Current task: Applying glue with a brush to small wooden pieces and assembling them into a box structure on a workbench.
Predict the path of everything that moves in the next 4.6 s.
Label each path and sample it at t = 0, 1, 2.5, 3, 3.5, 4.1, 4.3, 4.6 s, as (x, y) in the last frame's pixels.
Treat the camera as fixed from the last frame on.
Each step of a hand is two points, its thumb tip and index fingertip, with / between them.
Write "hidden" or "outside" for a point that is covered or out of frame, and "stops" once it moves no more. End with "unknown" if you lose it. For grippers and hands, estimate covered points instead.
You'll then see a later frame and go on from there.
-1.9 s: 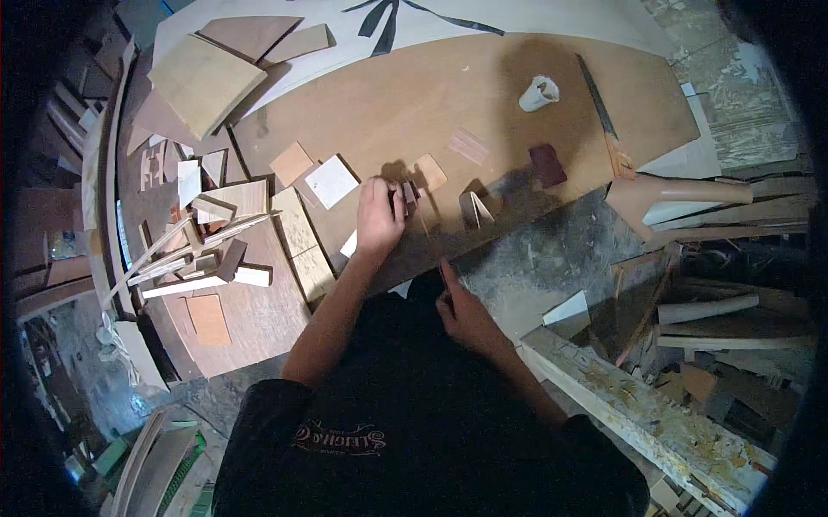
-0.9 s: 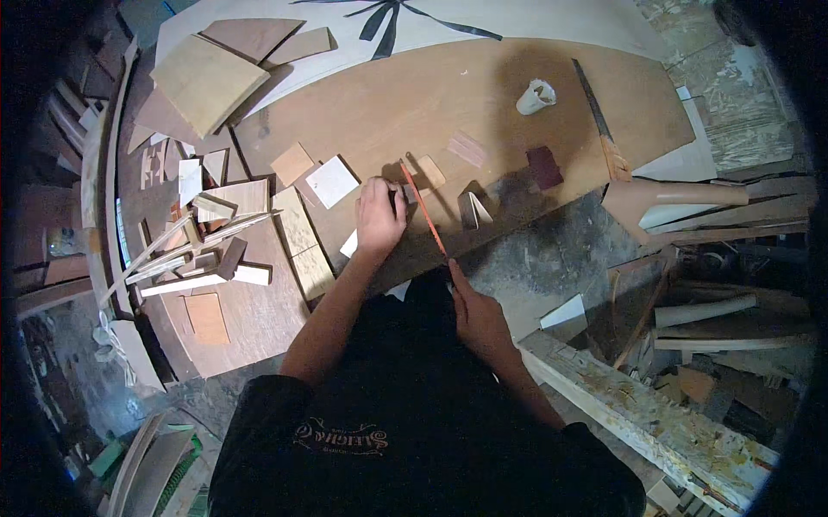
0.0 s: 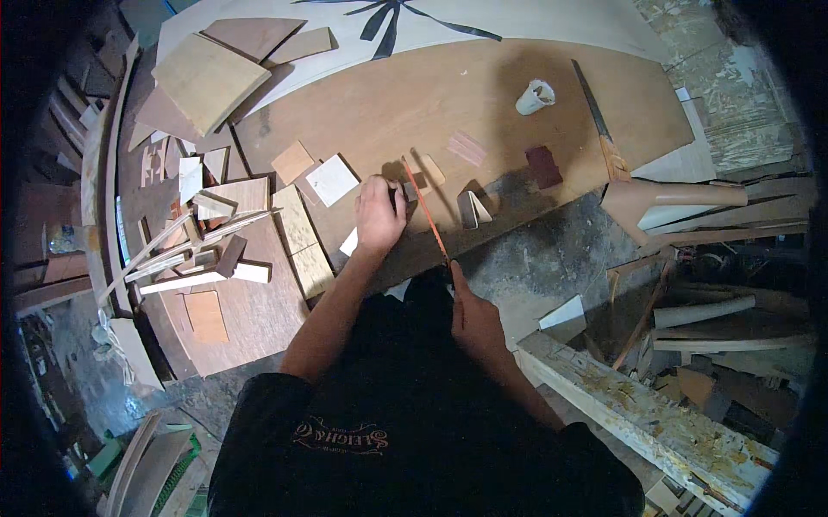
orange hacksaw with black handle: (433, 227) (433, 235) (428, 232) (422, 221) (419, 216) (424, 224) (422, 214) (421, 206)
right hand: (454, 302)/(458, 261) (455, 311)/(457, 267) (449, 303)/(449, 261) (442, 298)/(442, 253) (431, 296)/(434, 248) (440, 297)/(440, 250) (441, 280)/(438, 240) (433, 275)/(435, 232)

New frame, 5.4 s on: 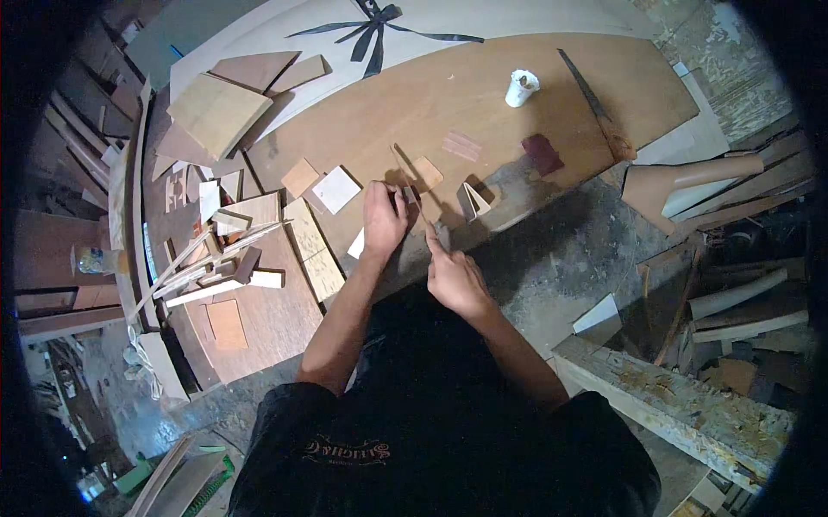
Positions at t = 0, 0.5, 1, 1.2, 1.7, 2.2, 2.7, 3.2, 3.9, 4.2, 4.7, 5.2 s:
orange hacksaw with black handle: (419, 207) (416, 212) (415, 220) (416, 217) (414, 222) (415, 218) (420, 215) (431, 225) (422, 217) (421, 215) (417, 204) (395, 166)
small dark wooden box with open lid: (404, 198) (403, 201) (398, 197) (398, 199) (400, 199) (403, 205) (400, 210) (402, 211) (402, 211) (400, 211) (376, 203) (325, 173)
left hand: (396, 194)/(390, 191) (397, 196)/(390, 193) (394, 192)/(383, 178) (390, 198)/(381, 182) (392, 194)/(387, 185) (399, 201)/(395, 192) (413, 227)/(400, 202) (414, 227)/(404, 202) (413, 229)/(405, 203) (411, 227)/(404, 205) (387, 215)/(377, 195) (327, 176)/(312, 159)
right hand: (434, 267)/(432, 223) (433, 277)/(432, 233) (431, 289)/(428, 242) (431, 287)/(431, 239) (433, 279)/(432, 245) (435, 258)/(440, 247) (439, 261)/(442, 248) (452, 292)/(451, 245) (442, 290)/(439, 238) (438, 287)/(436, 237) (430, 263)/(437, 228) (397, 218)/(399, 178)

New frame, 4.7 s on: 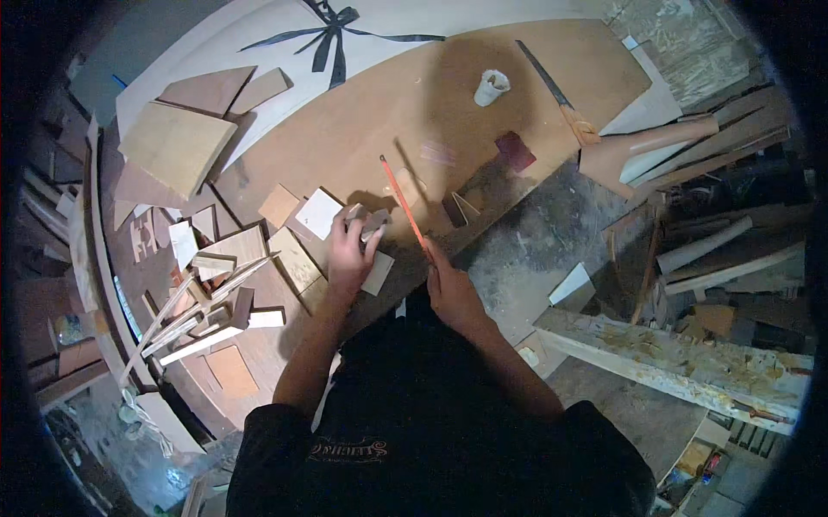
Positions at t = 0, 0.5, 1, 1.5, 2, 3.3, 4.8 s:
orange hacksaw with black handle: (411, 220) (378, 180) (361, 183) stops
small dark wooden box with open lid: (367, 222) (307, 196) (297, 198) stops
small wooden box with light rounded lid: (459, 209) (459, 209) (459, 209) (444, 217) (442, 219) (441, 219) (435, 215)
left hand: (378, 231)/(365, 213) (308, 199)/(290, 183) (413, 239)/(391, 205) (458, 235)/(423, 193) (462, 225)/(425, 196) (458, 228)/(426, 201) (451, 221)/(417, 198)
right hand: (430, 274)/(432, 239) (386, 232)/(384, 192) (476, 236)/(487, 201) (463, 231)/(456, 203) (457, 233)/(451, 209) (458, 230)/(449, 207) (471, 226)/(463, 200)

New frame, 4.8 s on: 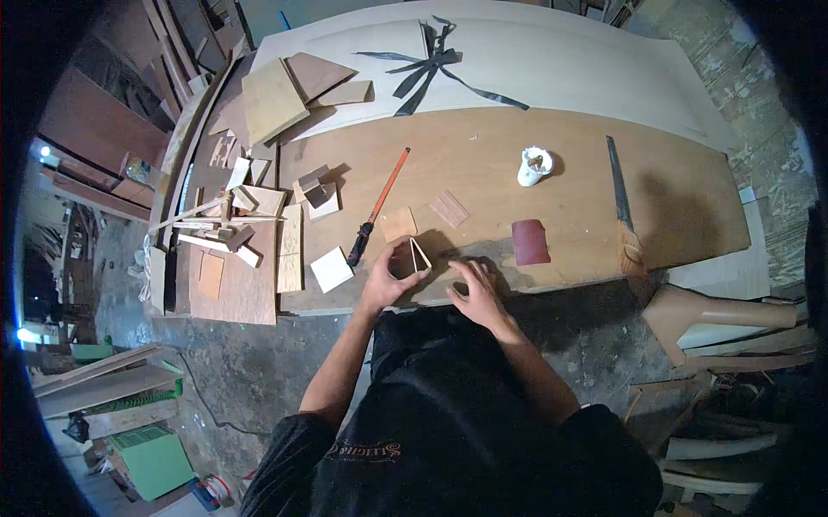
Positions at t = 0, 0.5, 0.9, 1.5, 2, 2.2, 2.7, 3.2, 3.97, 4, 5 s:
small wooden box with light rounded lid: (410, 258) (437, 177) (473, 143) (473, 145) (459, 176) (442, 224) (436, 266) (435, 262) (437, 261) (437, 262) (440, 286)
left hand: (426, 274)/(410, 239) (450, 190)/(434, 163) (486, 157)/(471, 133) (485, 161)/(474, 134) (470, 194)/(459, 164) (452, 242)/(444, 207) (442, 285)/(436, 245) (436, 283)/(438, 242) (444, 282)/(439, 246) (443, 281)/(438, 249) (430, 277)/(437, 274)
right hand: (449, 291)/(453, 263) (463, 284)/(469, 263) (458, 288)/(466, 269) (460, 287)/(466, 270) (467, 244)/(484, 218) (458, 251)/(469, 221) (453, 277)/(450, 258) (455, 275)/(453, 263) (454, 274)/(452, 266) stops

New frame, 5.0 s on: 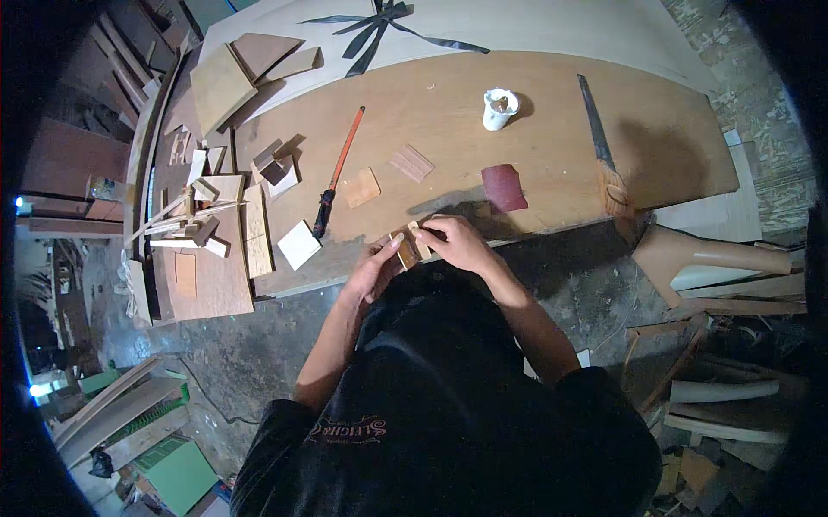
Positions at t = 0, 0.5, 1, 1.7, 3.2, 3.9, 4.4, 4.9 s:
small wooden box with light rounded lid: (410, 247) (409, 245) (404, 243) (403, 241) hidden (396, 235) (395, 216) (397, 214)
thin glue applicator stick: (501, 102) (501, 102) (499, 103) (485, 96) (507, 101) (507, 93) (438, 195) (421, 225)
right hand: (417, 233)/(419, 230) (431, 211)/(437, 213) (494, 107)/(504, 106) (506, 93)/(512, 92) (511, 90)/(512, 91) (519, 78)/(525, 76) (476, 193)/(482, 187) (436, 229)/(439, 221)

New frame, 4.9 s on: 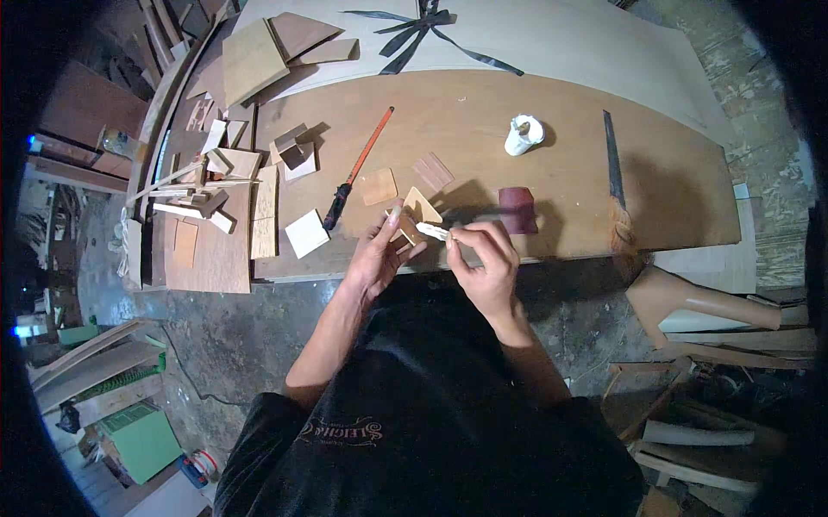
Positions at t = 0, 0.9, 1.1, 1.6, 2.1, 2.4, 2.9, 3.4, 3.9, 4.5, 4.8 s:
thin glue applicator stick: (439, 234) (426, 249) (430, 253) (434, 243) (435, 253) (441, 258) (428, 244) (431, 249) (443, 254) (423, 236) (423, 243)
right hand: (453, 240)/(457, 232) (427, 275)/(432, 265) (438, 281)/(442, 271) (447, 264)/(448, 256) (448, 285)/(450, 277) (454, 286)/(455, 278) (440, 268)/(442, 263) (445, 280)/(446, 273) (461, 281)/(461, 273) (434, 264)/(435, 257) (436, 276)/(435, 268)

